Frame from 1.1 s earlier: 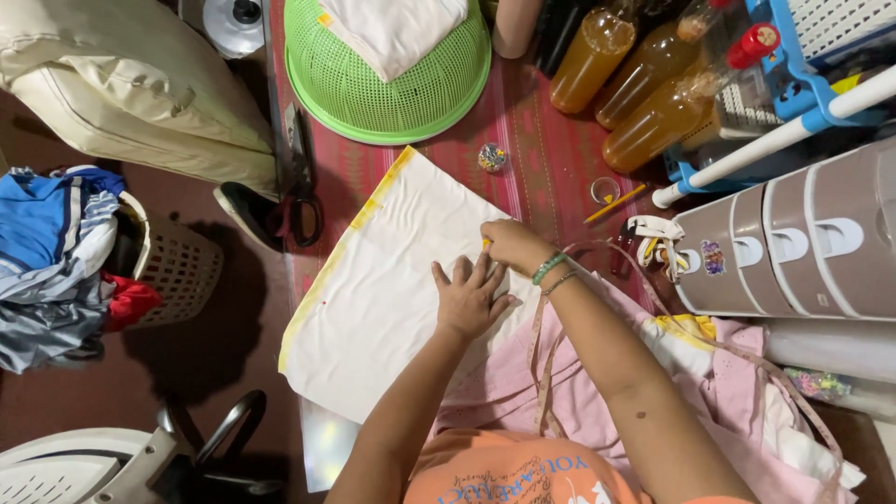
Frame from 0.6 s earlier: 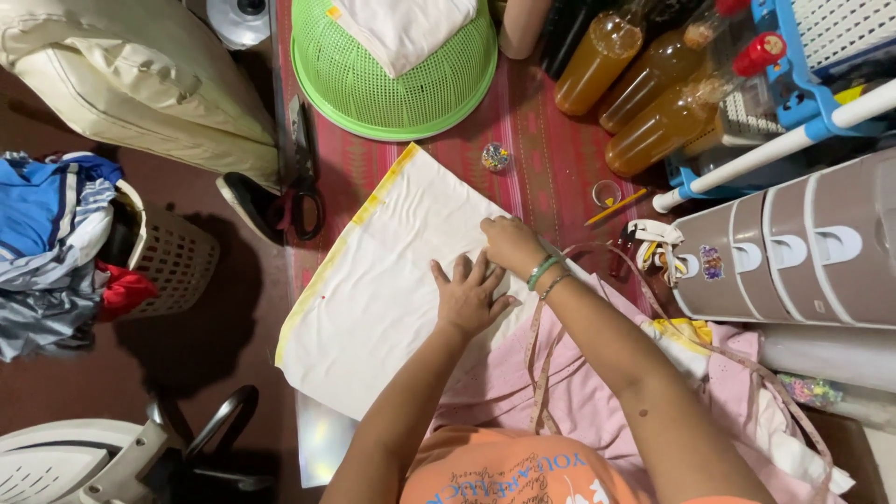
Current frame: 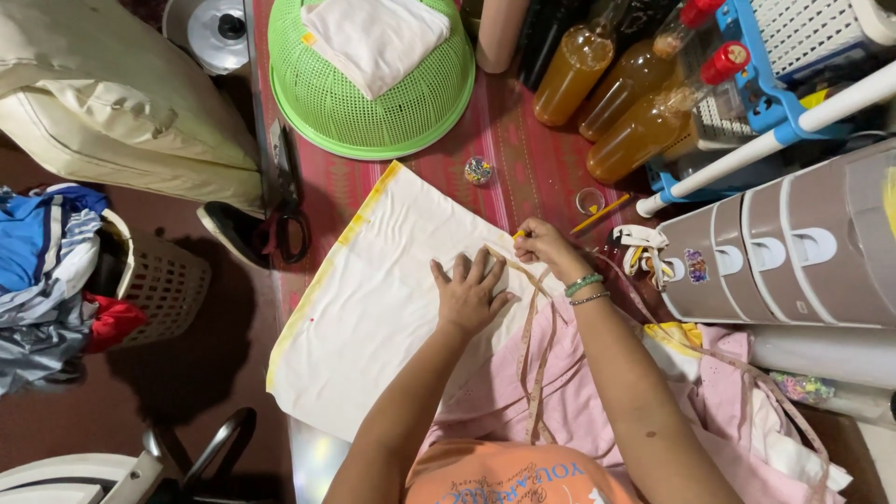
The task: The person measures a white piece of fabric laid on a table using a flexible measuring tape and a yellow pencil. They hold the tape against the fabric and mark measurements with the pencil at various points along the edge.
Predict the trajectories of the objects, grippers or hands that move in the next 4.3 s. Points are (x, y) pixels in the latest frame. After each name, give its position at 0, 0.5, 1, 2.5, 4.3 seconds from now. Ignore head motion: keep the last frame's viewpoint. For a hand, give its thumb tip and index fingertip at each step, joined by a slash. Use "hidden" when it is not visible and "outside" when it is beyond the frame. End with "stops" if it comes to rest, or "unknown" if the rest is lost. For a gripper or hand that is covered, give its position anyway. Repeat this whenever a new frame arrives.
small yellow marking chalk: (519, 235) (491, 234) hidden hidden outside
pink measuring tape: (533, 297) (533, 297) (534, 303) (534, 303) (763, 439)
left hand: (515, 292)/(505, 257) (516, 289)/(506, 255) (516, 289)/(504, 259) (524, 282)/(514, 250) (362, 388)/(344, 347)
right hand: (513, 237)/(514, 234) (494, 240)/(489, 234) (482, 241)/(485, 232) (494, 235)/(494, 228) outside

